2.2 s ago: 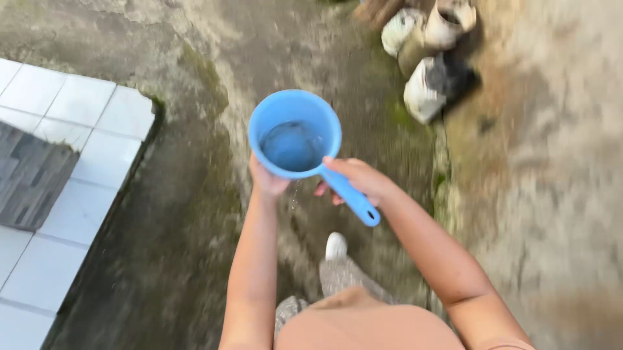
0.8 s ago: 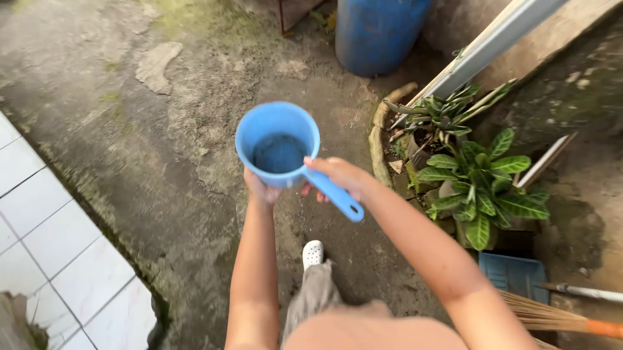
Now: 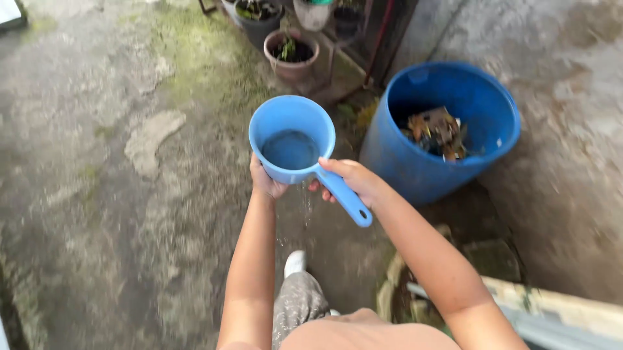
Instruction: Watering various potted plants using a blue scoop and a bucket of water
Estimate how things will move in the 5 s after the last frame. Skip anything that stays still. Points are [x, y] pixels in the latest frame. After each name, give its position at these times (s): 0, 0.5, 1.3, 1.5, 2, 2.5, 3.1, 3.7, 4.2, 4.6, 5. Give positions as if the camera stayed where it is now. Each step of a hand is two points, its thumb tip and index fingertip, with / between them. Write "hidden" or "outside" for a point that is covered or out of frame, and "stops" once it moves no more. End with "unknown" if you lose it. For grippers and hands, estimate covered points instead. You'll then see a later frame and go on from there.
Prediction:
blue plastic water scoop: [295, 143] outside outside outside outside outside outside outside outside stops
left hand: [262, 140]/[281, 133] outside outside outside outside outside outside outside outside stops
right hand: [317, 163]/[317, 180] outside/[357, 12] outside outside outside outside outside outside outside outside outside

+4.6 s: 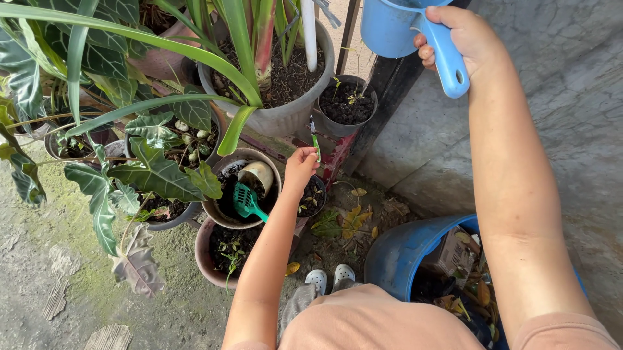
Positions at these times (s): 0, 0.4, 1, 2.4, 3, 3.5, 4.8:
blue plastic water scoop: [399, 19] [394, 14] [385, 3] outside outside outside [401, 20]
left hand: [313, 154]/[317, 152] [308, 159]/[312, 156] [315, 137]/[317, 130] [360, 80]/[367, 69] [362, 82]/[368, 71] [359, 80]/[367, 72] [354, 101]/[354, 92]
right hand: [428, 14]/[419, 22] outside/[419, 5] outside outside/[409, 15] [422, 2]/[414, 16] [412, 1]/[405, 16] [416, 39]/[410, 50]

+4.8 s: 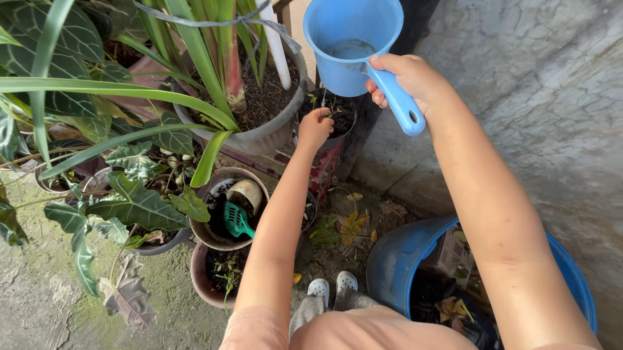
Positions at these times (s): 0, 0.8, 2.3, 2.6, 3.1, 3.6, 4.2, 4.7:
blue plastic water scoop: [354, 45] [323, 157] [303, 160] [301, 162] [304, 161] [301, 159] [313, 177] [320, 181]
left hand: [327, 119]/[328, 109] [299, 182]/[299, 179] [293, 192]/[295, 190] [289, 193]/[291, 192] [289, 194]/[292, 189] [291, 193]/[293, 190] [294, 205]/[295, 202] [304, 206]/[306, 208]
right hand: [371, 62]/[368, 73] [347, 182]/[350, 189] [322, 190]/[322, 196] [320, 193]/[320, 198] [322, 191]/[321, 197] [319, 190]/[319, 194] [332, 207]/[331, 212] [340, 211]/[339, 217]

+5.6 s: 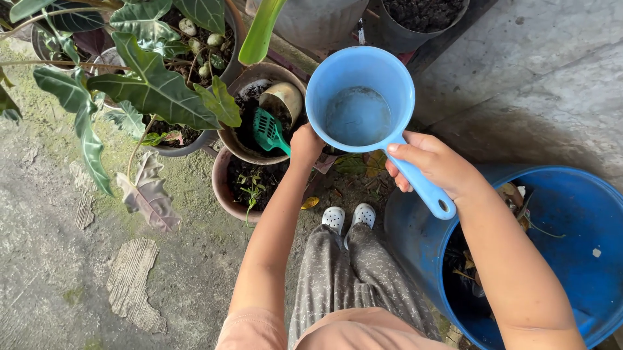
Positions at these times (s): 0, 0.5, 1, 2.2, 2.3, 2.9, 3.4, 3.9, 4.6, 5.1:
blue plastic water scoop: [362, 104] [379, 105] [400, 99] [381, 75] [384, 73] [402, 66] [401, 76] [384, 82] [401, 84] [386, 82]
left hand: [319, 133]/[319, 136] [329, 127]/[332, 129] [335, 119]/[333, 120] [343, 109]/[344, 118] [343, 111]/[343, 118] [352, 101]/[355, 112] [354, 108]/[349, 118] [342, 117]/[344, 119] [356, 117]/[360, 122] [345, 113]/[346, 116]
right hand: [389, 148]/[382, 154] [403, 149]/[396, 153] [421, 144]/[413, 150] [402, 122]/[398, 128] [404, 122]/[399, 128] [420, 118]/[414, 123] [420, 127]/[413, 132] [404, 130]/[398, 135] [417, 132]/[412, 137] [403, 130]/[398, 136]

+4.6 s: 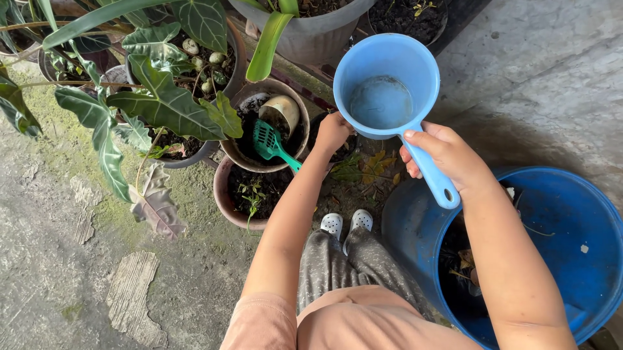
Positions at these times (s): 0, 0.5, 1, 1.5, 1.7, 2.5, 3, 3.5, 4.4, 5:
blue plastic water scoop: [387, 91] [374, 90] [385, 94] [331, 142] [293, 175] [91, 233] outside [41, 99] [125, 90] [67, 73]
left hand: [350, 123]/[354, 128] [339, 120]/[341, 123] [332, 115]/[331, 123] [284, 166]/[281, 164] [256, 186]/[259, 182] [113, 230]/[121, 219] [54, 214]/[57, 203] [54, 153]/[60, 146] [34, 101]/[64, 105] [40, 81]/[53, 67]
right hand: [404, 134]/[400, 139] [391, 132]/[387, 138] [401, 133]/[400, 142] [363, 177]/[364, 183] [324, 205]/[327, 209] [121, 262]/[135, 263] [28, 211]/[47, 218] [59, 131]/[70, 136] [126, 127]/[118, 142] [89, 117]/[96, 116]

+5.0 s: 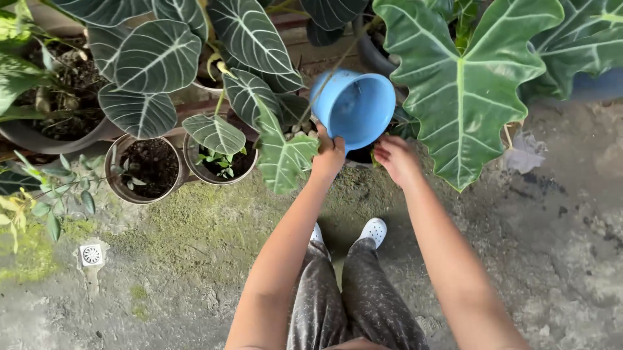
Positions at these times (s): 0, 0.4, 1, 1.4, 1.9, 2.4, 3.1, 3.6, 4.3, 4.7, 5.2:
blue plastic water scoop: [352, 109] [353, 92] [352, 96] [346, 106] [338, 113] [348, 106] [347, 102] [355, 124] [385, 119] [380, 118] [379, 113]
left hand: [338, 136]/[319, 123] [341, 128]/[315, 105] [343, 133]/[316, 112] [335, 137]/[311, 119] [331, 151]/[322, 138] [345, 142]/[318, 121] [343, 143]/[316, 120] [350, 149]/[346, 148] [361, 132]/[362, 129] [363, 130]/[360, 127] [368, 129]/[369, 129]
right hand: [381, 139]/[382, 135] [368, 122]/[366, 119] [372, 122]/[369, 119] [378, 118]/[379, 116] [375, 124]/[371, 120] [366, 131]/[364, 128] [365, 126]/[360, 127] [380, 166]/[380, 158] [426, 187]/[433, 171] [429, 178]/[434, 166] [430, 176]/[437, 167]

